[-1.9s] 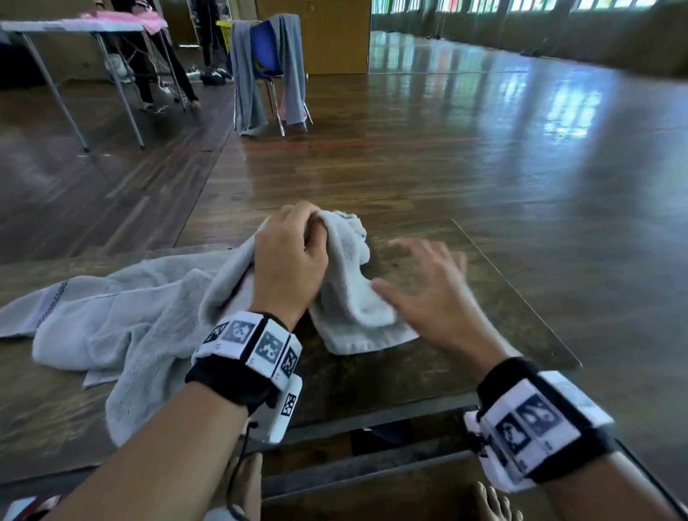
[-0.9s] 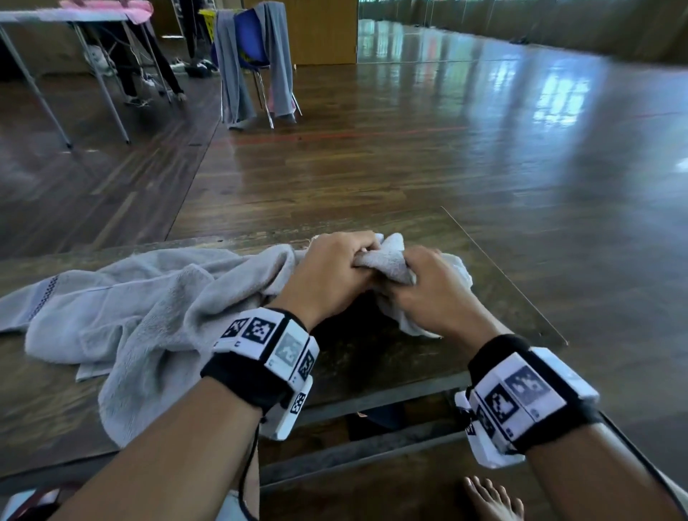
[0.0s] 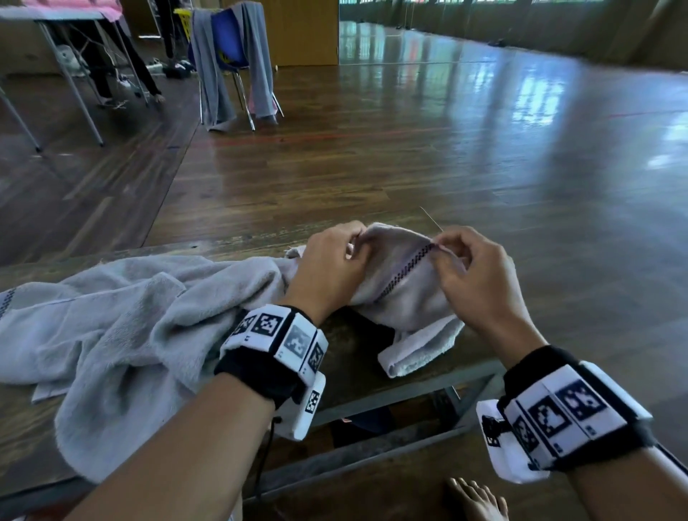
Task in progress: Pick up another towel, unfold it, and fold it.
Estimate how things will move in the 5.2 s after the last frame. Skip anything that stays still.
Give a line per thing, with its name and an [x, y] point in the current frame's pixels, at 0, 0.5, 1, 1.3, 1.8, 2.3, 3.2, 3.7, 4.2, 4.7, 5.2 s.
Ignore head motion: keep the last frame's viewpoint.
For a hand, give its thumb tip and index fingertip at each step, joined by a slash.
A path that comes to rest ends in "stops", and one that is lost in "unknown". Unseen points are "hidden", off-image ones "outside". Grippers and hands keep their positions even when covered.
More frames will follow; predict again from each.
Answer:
light grey towel with checkered stripe: [409, 292] [442, 292] [395, 313] [368, 308] [408, 296] [409, 314] [385, 331] [358, 197] [356, 201] [316, 189] [290, 216]
left hand: [368, 244]/[358, 256] [364, 273]/[340, 283] [327, 308]/[315, 323] [312, 268]/[293, 289] [313, 238]/[310, 251] [359, 277]/[350, 295] [373, 299]/[360, 301] [288, 168]/[292, 173] [288, 181]/[292, 188] [246, 158]/[248, 168] [224, 186]/[226, 200]
right hand: [434, 248]/[430, 243] [498, 224]/[497, 249] [418, 313]/[426, 326] [388, 286]/[397, 304] [500, 245]/[498, 261] [473, 268]/[477, 283] [389, 295]/[394, 301] [439, 173]/[437, 173] [438, 184]/[436, 184] [403, 178]/[402, 180] [379, 199]/[378, 205]

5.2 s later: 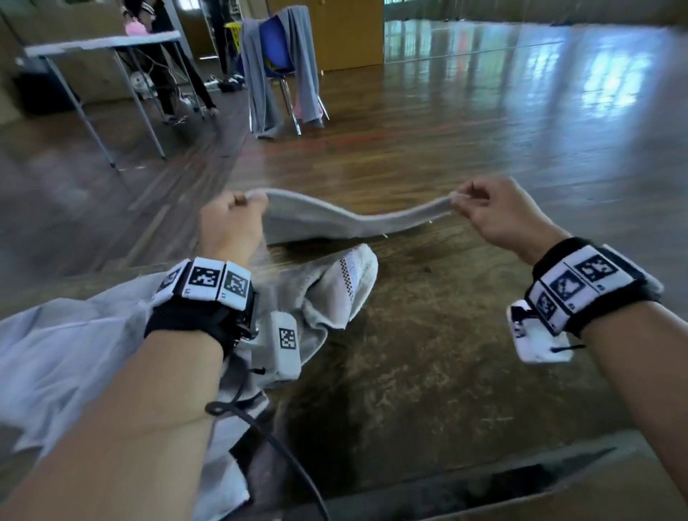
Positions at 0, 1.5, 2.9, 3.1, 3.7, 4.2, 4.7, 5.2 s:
light grey towel with checkered stripe: [339, 222] [406, 348] [437, 367] [430, 366] [466, 424] [458, 409] [462, 416] [472, 419]
left hand: [261, 189]/[264, 205] [294, 275]/[289, 295] [333, 262]/[330, 279] [335, 264]/[328, 252] [504, 337]/[500, 317] [503, 311]/[489, 311] [511, 310]/[495, 319] [508, 295]/[496, 291]
right hand: [450, 199]/[448, 206] [520, 297]/[537, 317] [507, 298]/[515, 305] [499, 305]/[513, 312] [498, 348]/[490, 333] [503, 274]/[492, 290] [522, 288]/[540, 260] [509, 296]/[497, 290]

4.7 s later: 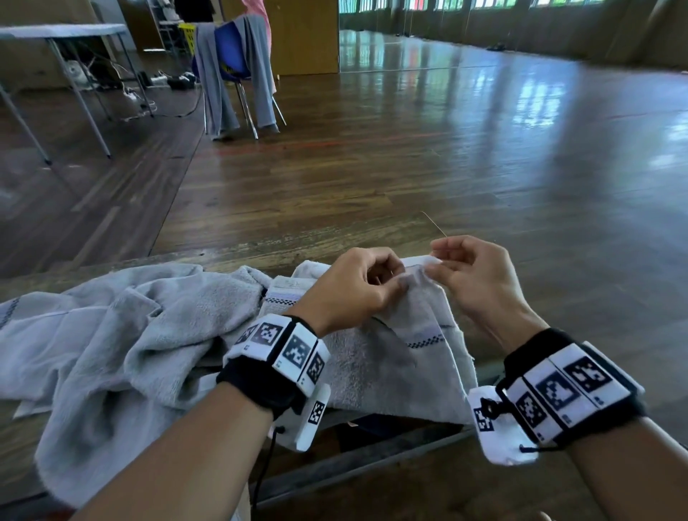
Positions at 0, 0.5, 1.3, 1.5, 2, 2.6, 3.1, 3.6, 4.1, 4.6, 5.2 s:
light grey towel with checkered stripe: [382, 352] [387, 352] [390, 349] [390, 347] [388, 352] [391, 325] [376, 330] [378, 328] [379, 324] [405, 262] [421, 324]
left hand: [409, 278]/[400, 285] [407, 269]/[400, 267] [408, 261]/[397, 265] [406, 260]/[392, 268] [407, 270]/[401, 285] [389, 253]/[362, 272] [348, 282]/[319, 279] [317, 258]/[295, 268] [302, 254]/[303, 240] [309, 168]/[290, 164] [332, 350]/[318, 342]
right hand: [421, 266]/[430, 247] [412, 272]/[403, 267] [401, 261]/[406, 260] [399, 265]/[403, 259] [401, 265]/[401, 266] [458, 228]/[460, 230] [473, 243]/[477, 250] [485, 248]/[489, 257] [486, 249]/[491, 256] [544, 156]/[551, 160] [535, 335]/[539, 345]

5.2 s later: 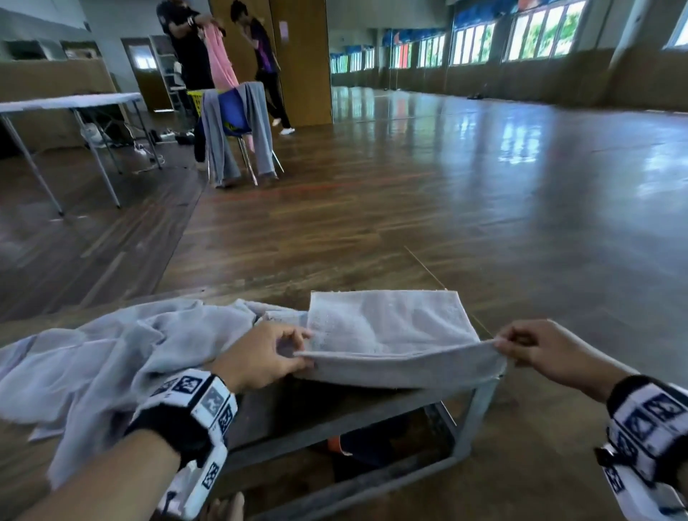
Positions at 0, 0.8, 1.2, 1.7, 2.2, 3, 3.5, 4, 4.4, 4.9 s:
light grey towel with checkered stripe: [392, 338] [384, 317] [393, 359] [389, 345] [381, 356] [375, 347] [393, 291] [404, 322] stops
left hand: [314, 364]/[302, 358] [304, 295]/[295, 301] [314, 348]/[302, 353] [316, 309]/[304, 313] [309, 326]/[298, 330] [307, 319]/[301, 318] [323, 261]/[319, 260] [325, 326]/[313, 323] [326, 325]/[302, 330] [347, 320]/[342, 311]
right hand: [495, 345]/[498, 354] [477, 288]/[478, 299] [481, 330]/[483, 341] [448, 300]/[453, 307] [439, 320]/[442, 318] [439, 306]/[443, 310] [481, 269]/[481, 267] [491, 339]/[495, 337] [487, 326]/[506, 345] [463, 320]/[465, 316]

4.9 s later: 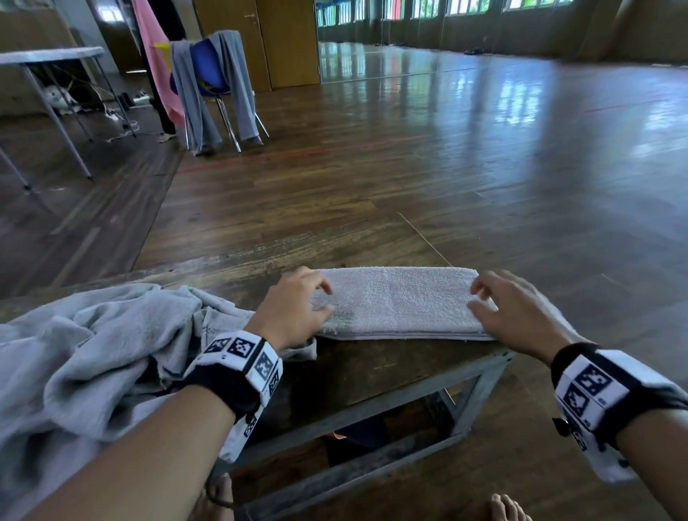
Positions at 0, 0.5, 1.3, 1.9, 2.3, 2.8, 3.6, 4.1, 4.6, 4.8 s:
light grey towel with checkered stripe: [398, 303] [396, 303] [392, 330] [392, 330] [392, 330] [389, 331] [367, 311] [376, 315] [384, 304] [383, 326]
left hand: [335, 304]/[329, 294] [347, 328]/[348, 323] [390, 338]/[378, 298] [378, 354]/[358, 293] [370, 358]/[349, 292] [340, 305]/[342, 288] [304, 314]/[313, 299] [317, 336]/[349, 304] [360, 277]/[358, 294] [355, 282]/[331, 315]
right hand: [470, 301]/[471, 295] [441, 333]/[446, 325] [388, 340]/[386, 298] [398, 355]/[412, 289] [402, 360]/[434, 287] [395, 328]/[423, 289] [385, 317]/[393, 297] [423, 387]/[395, 310] [397, 365]/[401, 349] [416, 334]/[423, 350]

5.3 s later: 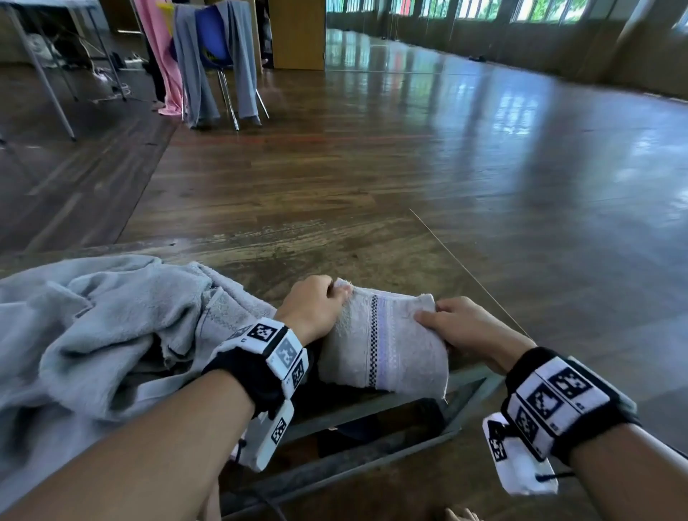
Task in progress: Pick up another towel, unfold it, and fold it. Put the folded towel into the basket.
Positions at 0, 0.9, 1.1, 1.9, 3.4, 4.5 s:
light grey towel with checkered stripe: [384, 342] [394, 349] [403, 348] [389, 332] [343, 277] outside
left hand: [349, 281]/[329, 305] [374, 299]/[363, 291] [389, 330]/[393, 301] [381, 309]/[365, 277] [331, 266]/[331, 263] outside
right hand: [416, 312]/[420, 331] [438, 328]/[472, 346] [419, 308]/[425, 302] [393, 330]/[422, 292] [380, 236]/[390, 269] outside

